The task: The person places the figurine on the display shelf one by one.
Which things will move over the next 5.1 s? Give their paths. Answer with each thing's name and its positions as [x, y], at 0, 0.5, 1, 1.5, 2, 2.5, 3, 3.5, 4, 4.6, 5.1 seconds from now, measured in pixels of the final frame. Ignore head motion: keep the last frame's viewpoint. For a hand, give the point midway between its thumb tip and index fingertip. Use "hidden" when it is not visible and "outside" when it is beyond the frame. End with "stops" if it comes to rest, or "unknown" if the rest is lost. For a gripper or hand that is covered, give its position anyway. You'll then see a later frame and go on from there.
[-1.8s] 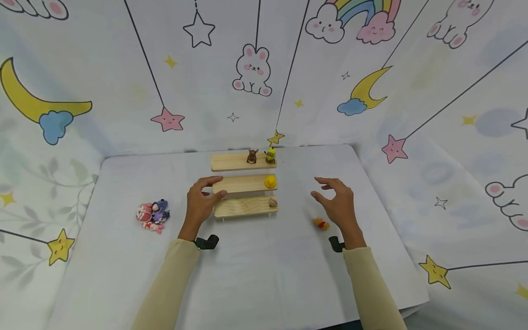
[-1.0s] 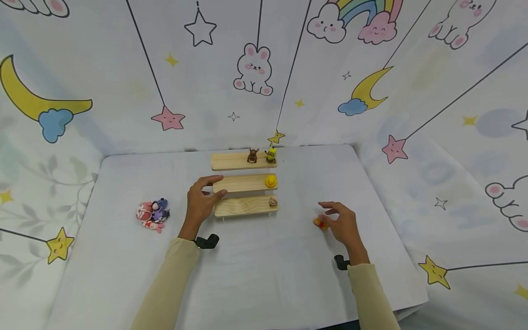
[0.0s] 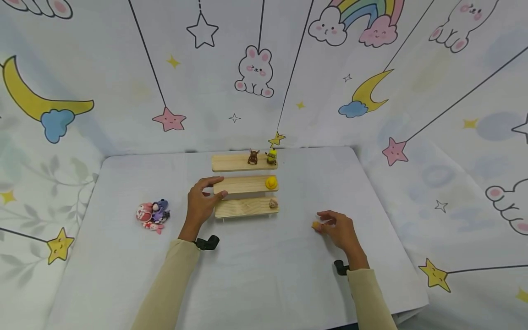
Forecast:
orange bear figurine with red shirt: [318, 225] [320, 226] [315, 215] [302, 197] [284, 183] [268, 177] [255, 179] stops
right hand: [320, 222] [319, 228] [314, 217] [301, 200] [283, 183] [267, 177] [254, 179] [252, 181] [253, 180] [272, 178] [272, 183]

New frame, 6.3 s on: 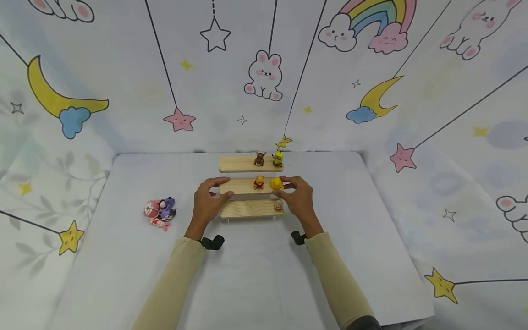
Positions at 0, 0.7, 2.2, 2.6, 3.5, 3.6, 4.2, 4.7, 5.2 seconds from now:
pink figurine with green and white hat: [152, 209] [152, 209] [153, 208] [151, 210] [148, 209] [148, 209] [147, 205] [148, 194] [157, 181]
left hand: [232, 186] [211, 189] [151, 203] [153, 206] [151, 203] [150, 204] [151, 203] [153, 192] [163, 179]

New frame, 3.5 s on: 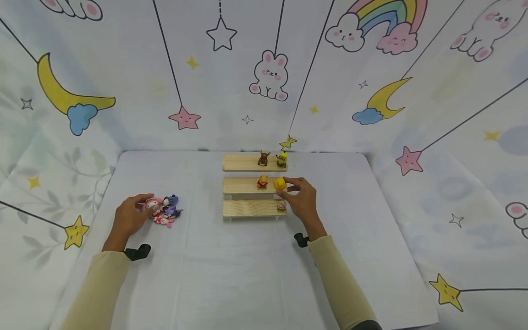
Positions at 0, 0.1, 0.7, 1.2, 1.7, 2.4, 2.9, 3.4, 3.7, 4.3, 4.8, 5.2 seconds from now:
pink figurine with green and white hat: [153, 206] [152, 206] [152, 203] [152, 191] [162, 179] [188, 165] [211, 157] [226, 156] [230, 158] [233, 157] stops
left hand: [155, 201] [155, 201] [155, 201] [157, 190] [168, 177] [194, 163] [217, 155] [232, 155] [235, 155] [238, 154] [233, 153] [238, 154]

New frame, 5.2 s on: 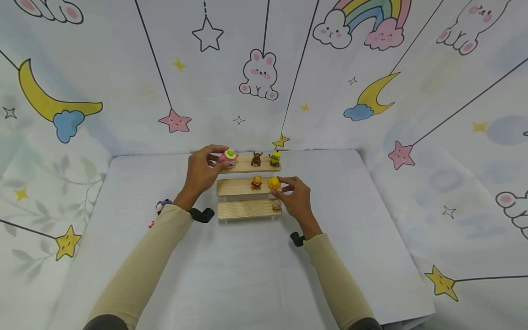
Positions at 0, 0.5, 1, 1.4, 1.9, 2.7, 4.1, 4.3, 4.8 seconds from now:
small blue-purple hooded figurine: [163, 204] [163, 204] [163, 204] [163, 204] [163, 204] [163, 204] [171, 198] [171, 197] [175, 201]
left hand: [229, 155] [231, 154] [217, 157] [195, 162] [173, 174] [162, 200] [176, 200] stops

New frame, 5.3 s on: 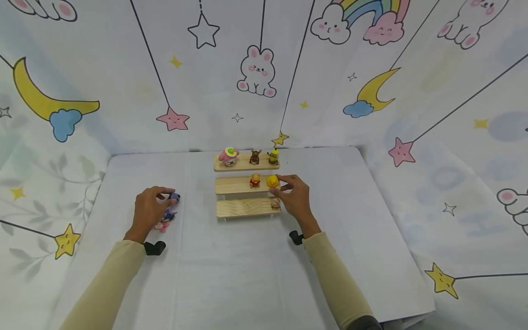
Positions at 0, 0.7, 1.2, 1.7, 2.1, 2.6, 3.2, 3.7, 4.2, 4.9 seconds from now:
small blue-purple hooded figurine: [174, 196] [191, 183] [209, 181] [222, 184] [227, 184] stops
left hand: [174, 197] [190, 183] [208, 181] [224, 183] [230, 183] [229, 183] [229, 182] [211, 185] [186, 190] [162, 201]

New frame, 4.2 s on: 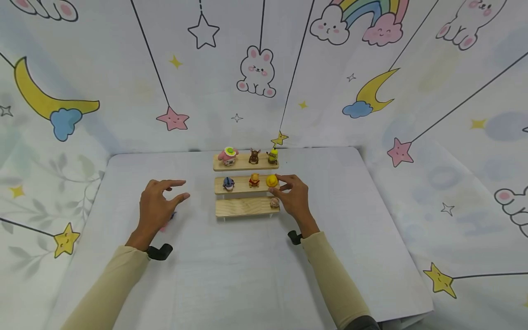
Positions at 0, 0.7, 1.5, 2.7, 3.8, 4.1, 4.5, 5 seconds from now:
purple and black pointy-eared figurine: [165, 214] [165, 214] [165, 214] [184, 193] [220, 197] [231, 201] [240, 205] [247, 206]
left hand: [186, 189] [162, 201] [168, 216] [184, 194] [223, 199] [232, 201] [243, 206] [251, 207]

